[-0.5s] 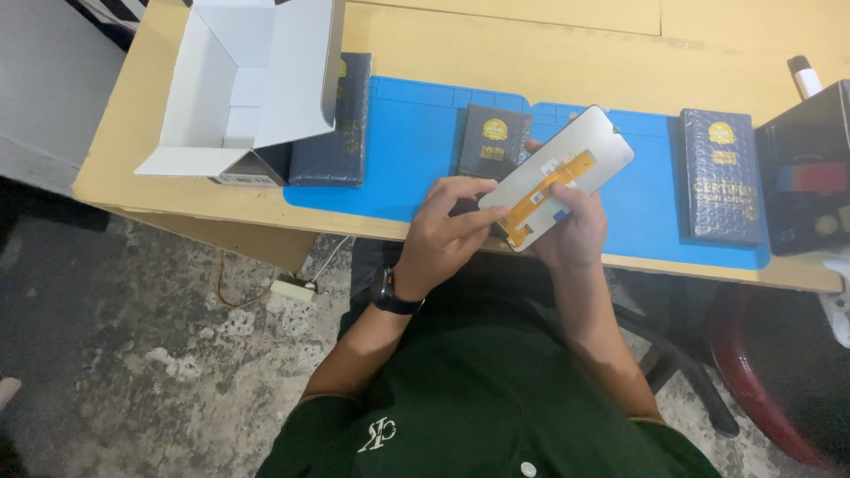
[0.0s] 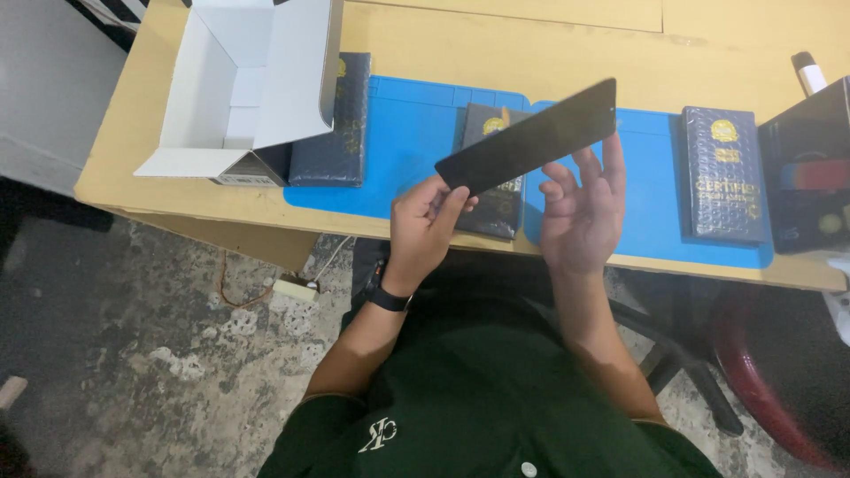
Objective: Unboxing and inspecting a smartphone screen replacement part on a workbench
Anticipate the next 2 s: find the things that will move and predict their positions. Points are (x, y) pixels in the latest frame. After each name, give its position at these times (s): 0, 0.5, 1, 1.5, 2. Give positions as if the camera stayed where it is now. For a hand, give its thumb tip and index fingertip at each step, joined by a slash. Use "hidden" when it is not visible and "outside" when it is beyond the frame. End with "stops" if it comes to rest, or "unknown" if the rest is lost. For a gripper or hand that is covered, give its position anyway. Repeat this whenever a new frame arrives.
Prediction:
smartphone replacement screen with orange flex cable: (529, 139) (525, 140) (559, 161) (558, 173) (508, 187)
left hand: (460, 190)/(471, 190) (461, 193)/(468, 193) (480, 197)/(492, 184) (496, 232)/(512, 207) (495, 269)/(495, 165)
right hand: (600, 178)/(612, 133) (605, 178)/(621, 138) (584, 176)/(581, 129) (551, 193)/(560, 147) (513, 203)/(527, 152)

